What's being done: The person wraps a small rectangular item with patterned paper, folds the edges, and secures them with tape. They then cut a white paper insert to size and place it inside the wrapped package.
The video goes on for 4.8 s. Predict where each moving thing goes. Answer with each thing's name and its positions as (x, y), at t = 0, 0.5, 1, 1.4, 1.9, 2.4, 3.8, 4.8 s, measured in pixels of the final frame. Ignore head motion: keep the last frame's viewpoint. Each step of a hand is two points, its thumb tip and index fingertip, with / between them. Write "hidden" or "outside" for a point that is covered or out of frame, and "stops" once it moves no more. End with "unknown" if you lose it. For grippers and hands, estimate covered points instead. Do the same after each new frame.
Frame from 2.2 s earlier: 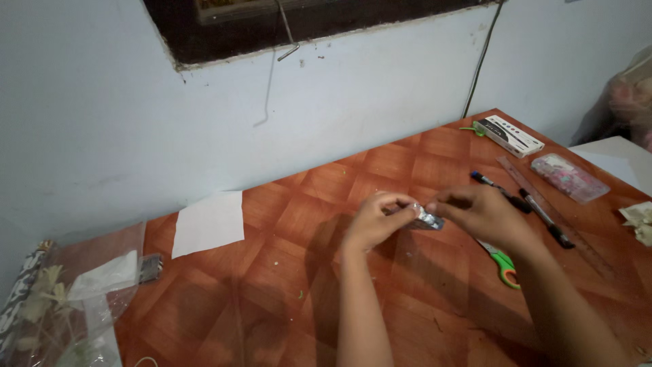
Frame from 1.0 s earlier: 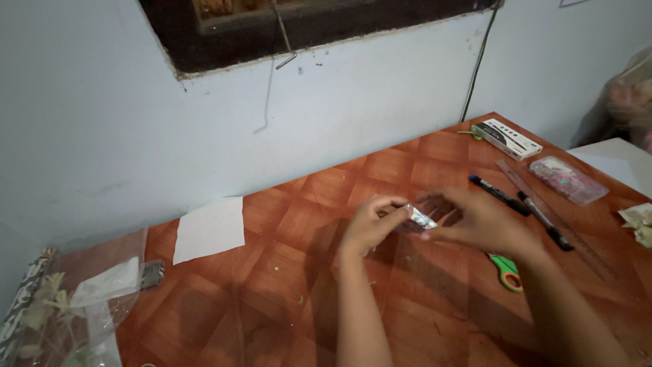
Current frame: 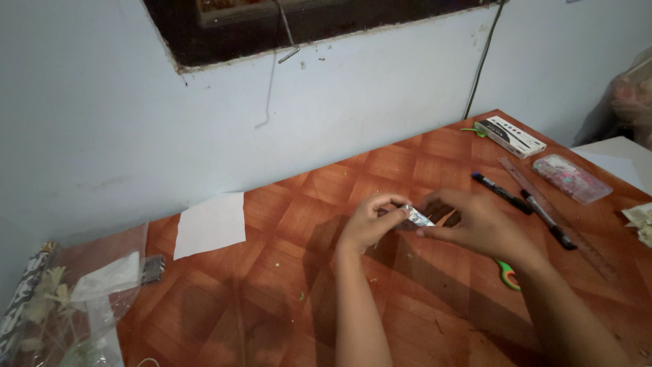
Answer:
small box wrapped in blue patterned paper: (414, 219) (415, 223) (414, 221) (417, 221) (419, 221) (419, 221) (420, 198) (416, 216)
left hand: (406, 212)/(410, 206) (409, 214)/(412, 209) (409, 213)/(412, 208) (408, 213)/(412, 207) (411, 215)/(414, 209) (412, 213)/(414, 208) (393, 205)/(397, 195) (401, 213)/(399, 212)
right hand: (422, 234)/(422, 209) (424, 218)/(420, 210) (417, 222)/(418, 215) (418, 221)/(418, 213) (422, 225)/(425, 219) (429, 213)/(429, 217) (432, 197)/(424, 193) (425, 203)/(412, 210)

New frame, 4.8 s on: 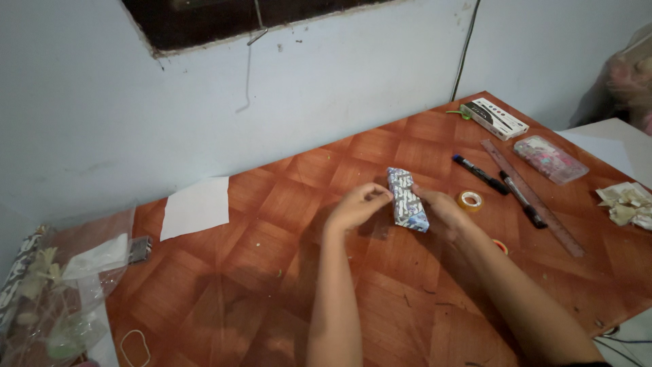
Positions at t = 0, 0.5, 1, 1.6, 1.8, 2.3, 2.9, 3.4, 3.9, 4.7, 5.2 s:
small box wrapped in blue patterned paper: (406, 200) (403, 194) (401, 202) (395, 202) (397, 196) (396, 200) (400, 227) (404, 219) (404, 223) (412, 219) (404, 214)
left hand: (390, 197)/(389, 196) (387, 197)/(386, 197) (394, 207)/(385, 194) (390, 209)/(383, 196) (390, 207)/(382, 192) (391, 201)/(388, 179) (401, 228)/(398, 207) (407, 221)/(404, 207) (405, 224)/(402, 207) (415, 213)/(418, 196) (405, 205)/(390, 181)
right hand: (416, 187)/(403, 194) (412, 187)/(402, 188) (407, 190)/(397, 193) (405, 199)/(401, 198) (407, 196)/(406, 192) (406, 213)/(408, 194) (419, 226)/(437, 189) (422, 216)/(443, 205) (431, 207)/(433, 193) (439, 192)/(440, 183) (417, 211)/(440, 193)

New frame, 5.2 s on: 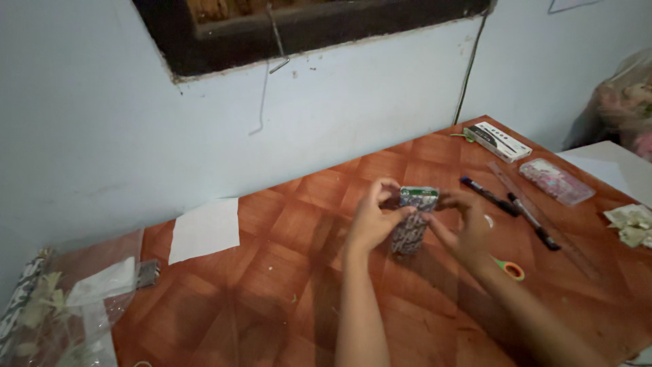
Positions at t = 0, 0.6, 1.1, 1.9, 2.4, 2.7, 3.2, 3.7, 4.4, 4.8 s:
small box wrapped in blue patterned paper: (413, 219) (408, 221) (407, 221) (408, 222) (408, 219) (408, 221) (407, 226) (407, 228) (399, 214) (360, 244)
left hand: (413, 210)/(398, 188) (408, 206)/(403, 183) (404, 207)/(403, 188) (405, 203)/(404, 190) (404, 201)/(395, 192) (403, 204)/(395, 188) (409, 211)/(409, 201) (408, 214)/(406, 207) (407, 229)/(392, 189) (358, 257)/(355, 232)
right hand: (425, 216)/(446, 198) (417, 209)/(429, 190) (414, 209)/(421, 192) (422, 214)/(445, 192) (425, 212)/(443, 197) (428, 209)/(442, 196) (438, 211)/(433, 202) (434, 211)/(433, 206) (429, 204)/(439, 194) (398, 233)/(407, 232)

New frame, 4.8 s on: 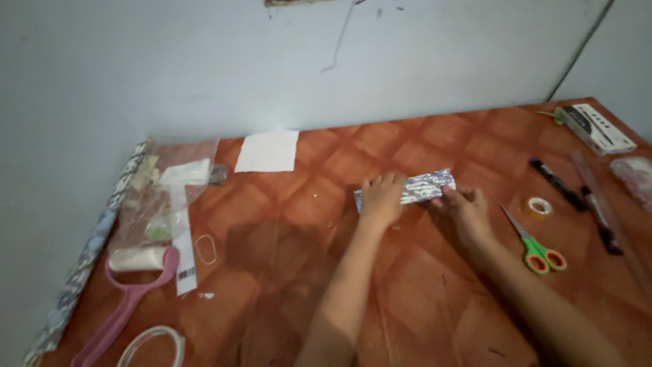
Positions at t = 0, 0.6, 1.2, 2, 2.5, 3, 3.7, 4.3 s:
small box wrapped in blue patterned paper: (405, 191) (398, 196) (397, 201) (401, 204) (401, 203) (400, 203) (393, 207) (396, 208)
left hand: (400, 203)/(403, 179) (399, 208)/(395, 186) (416, 231)/(392, 194) (396, 221)/(370, 195) (393, 221)/(374, 194) (393, 222)/(376, 195) (273, 204)/(257, 198) (220, 186)/(212, 187)
right hand: (446, 188)/(456, 190) (435, 196)/(443, 198) (428, 202)/(436, 187) (424, 205)/(446, 191) (427, 208)/(449, 194) (427, 205)/(448, 192) (403, 214)/(414, 195) (262, 235)/(263, 216)

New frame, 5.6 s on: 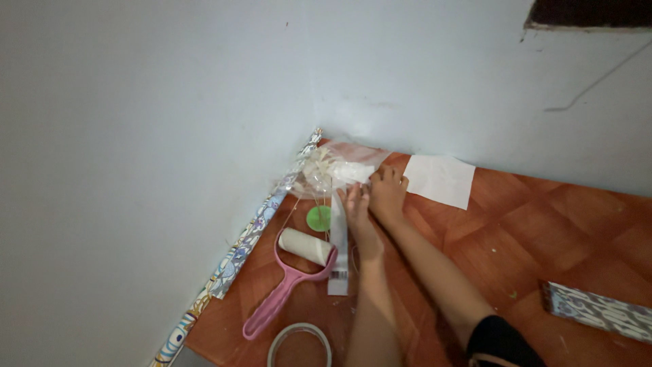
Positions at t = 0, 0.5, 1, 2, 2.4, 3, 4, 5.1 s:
clear plastic bag with white barcode strip: (334, 178) (336, 177) (331, 192) (333, 185) stops
left hand: (364, 195)/(358, 182) (365, 197)/(361, 184) (370, 196)/(370, 190) outside outside outside outside outside
right hand: (367, 185)/(373, 178) (382, 184)/(386, 180) (377, 200)/(380, 188) outside outside outside outside outside

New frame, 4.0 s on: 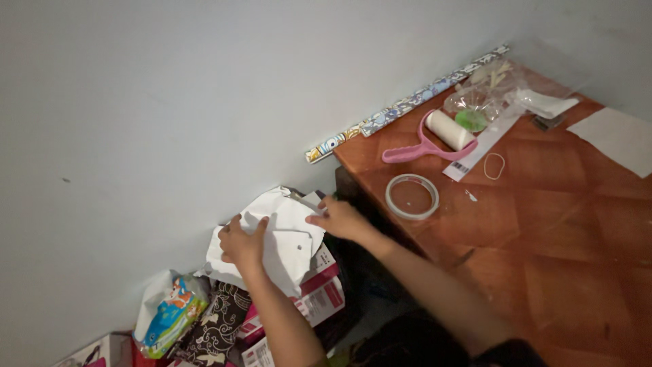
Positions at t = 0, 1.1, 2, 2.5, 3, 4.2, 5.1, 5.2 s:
torn wrapping paper piece with white back and small hole: (271, 248) (175, 319) (261, 226) (425, 169) outside outside outside outside
crumpled white paper sheet: (304, 206) (274, 228) (315, 220) (281, 223) (281, 223) hidden hidden hidden
left hand: (267, 220)/(240, 216) (161, 285)/(153, 281) (234, 211)/(219, 209) (387, 148)/(373, 142) outside outside outside outside
right hand: (311, 219)/(322, 208) (324, 207)/(327, 204) (323, 208)/(331, 189) (464, 166)/(454, 162) outside outside outside outside

